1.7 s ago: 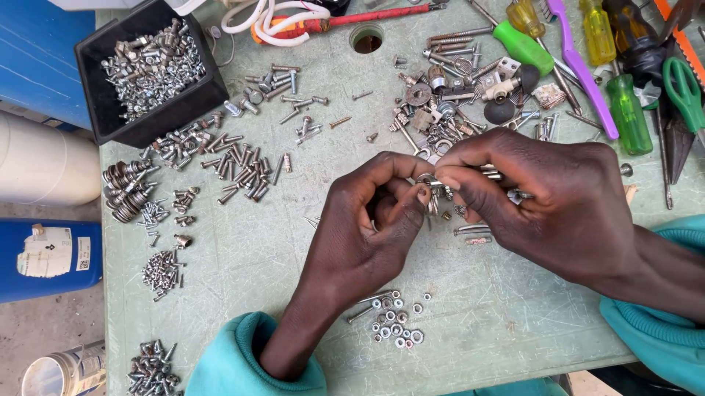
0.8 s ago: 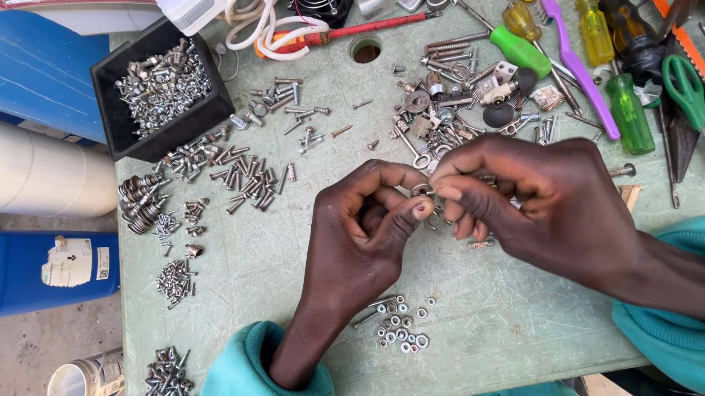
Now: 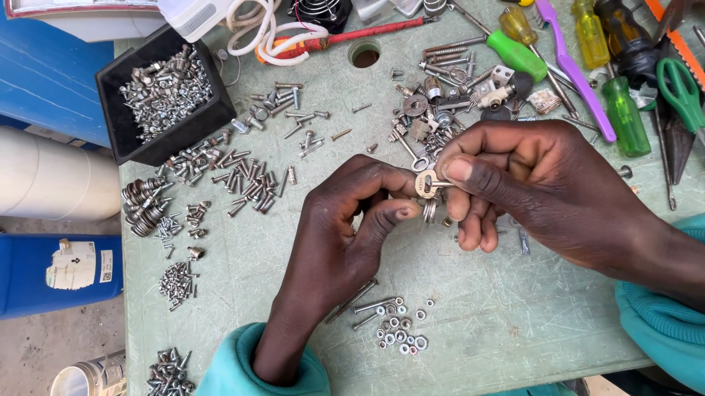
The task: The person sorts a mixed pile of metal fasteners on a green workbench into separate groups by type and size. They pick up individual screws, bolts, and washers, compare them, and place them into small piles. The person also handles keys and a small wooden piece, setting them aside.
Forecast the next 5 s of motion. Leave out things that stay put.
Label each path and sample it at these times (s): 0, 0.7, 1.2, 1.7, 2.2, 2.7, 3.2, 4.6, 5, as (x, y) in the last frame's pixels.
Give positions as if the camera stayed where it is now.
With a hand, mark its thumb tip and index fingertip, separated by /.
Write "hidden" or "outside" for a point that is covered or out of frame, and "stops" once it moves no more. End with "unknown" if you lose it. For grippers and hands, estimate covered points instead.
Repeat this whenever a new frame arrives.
bunch of keys on a ring: (428, 191) (415, 193) (420, 184) (420, 181) (429, 185) (418, 188) (431, 176) (430, 185) (247, 197)
left hand: (416, 199)/(420, 197) (400, 188)/(410, 166) (425, 200)/(422, 195) (427, 207)/(422, 153) (425, 207)/(432, 183) (420, 195)/(415, 182) (425, 200)/(394, 173) (403, 187)/(409, 174) (224, 171)/(223, 165)
right hand: (445, 169)/(441, 193) (446, 198)/(428, 186) (450, 188)/(439, 178) (460, 176)/(444, 166) (458, 177)/(446, 184) (450, 193)/(439, 172) (455, 173)/(449, 179) (456, 168)/(445, 193) (455, 157)/(438, 147)

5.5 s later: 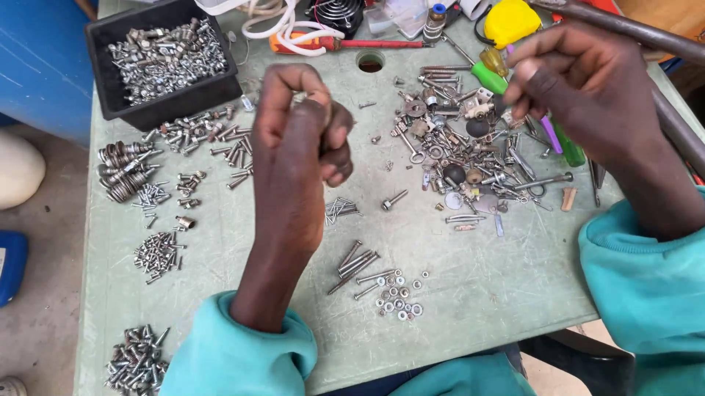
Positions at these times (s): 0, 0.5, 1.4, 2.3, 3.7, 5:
bunch of keys on a ring: (366, 145) (402, 150) (423, 152) (420, 150) (431, 161) (443, 175)
silver key with an oval loop: (408, 144) (420, 139) (446, 126) (446, 141) (448, 143) (447, 160)
left hand: (326, 105)/(318, 104) (397, 145)/(400, 143) (414, 153)/(410, 135) (420, 148)/(416, 151) (437, 162)/(435, 146) (445, 170)/(440, 154)
right hand: (519, 68)/(511, 61) (438, 162)/(427, 160) (432, 150)/(428, 154) (429, 165)/(423, 170) (442, 158)/(438, 169) (461, 146)/(448, 152)

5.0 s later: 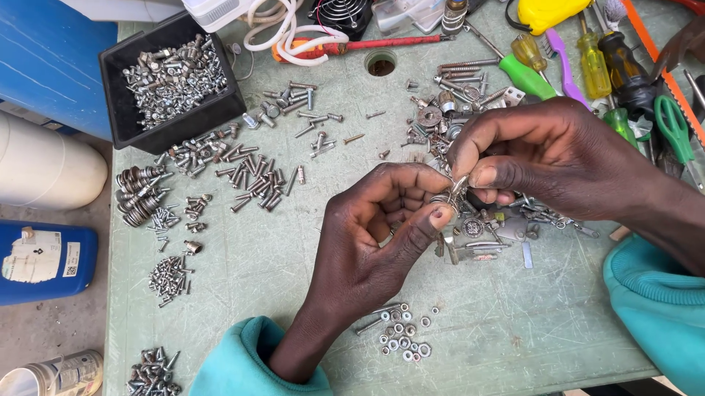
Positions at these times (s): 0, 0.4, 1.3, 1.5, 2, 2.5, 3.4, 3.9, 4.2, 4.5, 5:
bunch of keys on a ring: (449, 211) (452, 228) (452, 198) (444, 197) (439, 198) (435, 226) (422, 202) (431, 186) (427, 197) (427, 194) (450, 183)
left hand: (448, 211)/(446, 187) (448, 219)/(447, 194) (431, 205)/(433, 168) (436, 206)/(432, 200) (428, 198)/(432, 173) (423, 197)/(429, 201) (439, 209)/(424, 195) (434, 206)/(426, 181) (430, 202)/(432, 181) (431, 204)/(427, 145) (446, 196)/(434, 194)
right hand: (473, 175)/(459, 179) (473, 186)/(457, 183) (471, 187)/(454, 185) (461, 190)/(447, 192) (457, 194)/(448, 190) (461, 205)/(443, 193) (454, 212)/(446, 198) (454, 190)/(443, 181) (454, 200)/(447, 193) (451, 195)/(444, 176) (460, 186)/(465, 180)

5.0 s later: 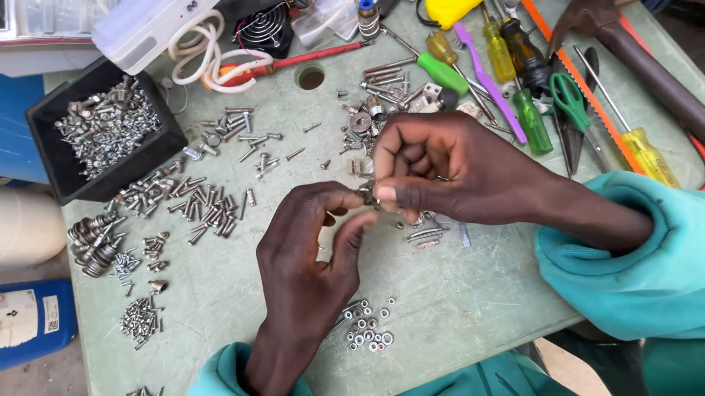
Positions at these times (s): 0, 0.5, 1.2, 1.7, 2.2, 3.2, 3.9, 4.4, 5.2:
bunch of keys on a ring: (369, 195) (378, 209) (383, 229) (377, 205) (457, 185) (552, 211) (301, 182) (307, 177) (307, 177)
left hand: (366, 207)/(357, 206) (358, 212)/(359, 214) (369, 230)/(362, 188) (370, 223)/(361, 194) (406, 253)/(404, 248) (235, 303)/(240, 301) (232, 291)/(216, 251) (255, 280)/(256, 253) (377, 236)/(386, 211)
right hand: (376, 196)/(383, 189) (393, 220)/(387, 195) (384, 199)/(385, 187) (379, 227)/(376, 210) (480, 177)/(482, 179) (522, 229)/(504, 210) (293, 200)/(261, 196) (447, 149)/(450, 134) (429, 173)/(406, 161)

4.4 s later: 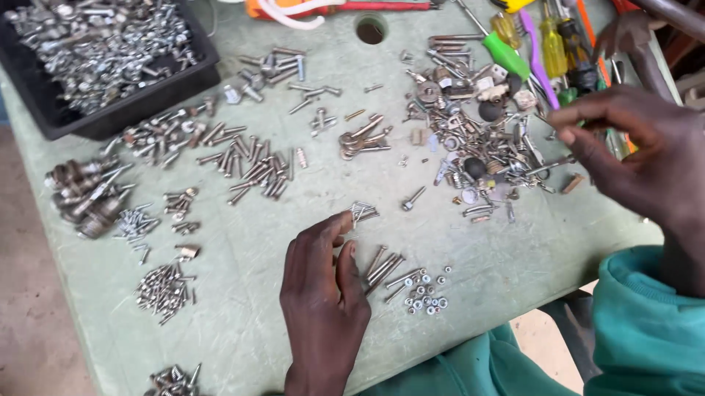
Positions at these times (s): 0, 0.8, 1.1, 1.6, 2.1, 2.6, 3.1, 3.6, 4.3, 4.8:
long silver bolt: hidden hidden hidden hidden hidden hidden hidden (503, 301) (393, 324) (358, 295)
left hand: (343, 246)/(348, 218) (508, 209)/(513, 186) (510, 208)/(502, 180) (504, 184)/(480, 177) (501, 200)/(492, 161) (507, 214)/(502, 184) (537, 187)/(536, 167) (515, 303)/(500, 281) (406, 334)/(382, 315) (358, 284)/(365, 280)
right hand: (557, 132)/(556, 117) (511, 150)/(487, 136) (534, 125)/(517, 122) (541, 167)/(514, 181) (528, 146)/(520, 129) (564, 101)/(564, 92) (577, 156)/(564, 140) (613, 142)/(605, 123) (584, 233)/(571, 222) (628, 162)/(624, 154)

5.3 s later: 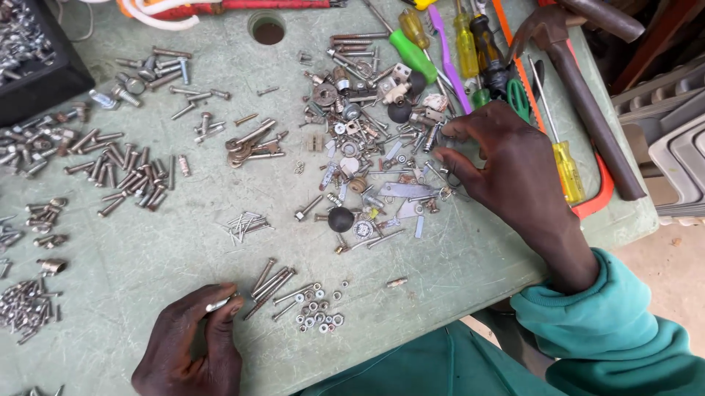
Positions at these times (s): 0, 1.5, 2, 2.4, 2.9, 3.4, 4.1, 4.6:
long silver bolt: (221, 303) (211, 307) (211, 293) (119, 339) (125, 335) (134, 336) (257, 309) (239, 293)
bunch of long dark screws: (270, 286) (270, 286) (270, 286) (270, 286) (264, 277) (265, 269) (272, 245) (300, 191)
left hand: (221, 294)/(234, 294) (206, 315)/(227, 288) (233, 304)/(222, 284) (109, 354)/(158, 324) (48, 371)/(116, 291) (118, 341)/(133, 296) (266, 315)/(262, 289) (250, 298)/(244, 284)
right hand: (436, 154)/(448, 130) (368, 263)/(358, 254) (344, 286)/(331, 279) (297, 288)/(272, 273) (285, 274)/(272, 265) (293, 259)/(293, 254) (289, 243)/(295, 232) (315, 209)/(321, 196)

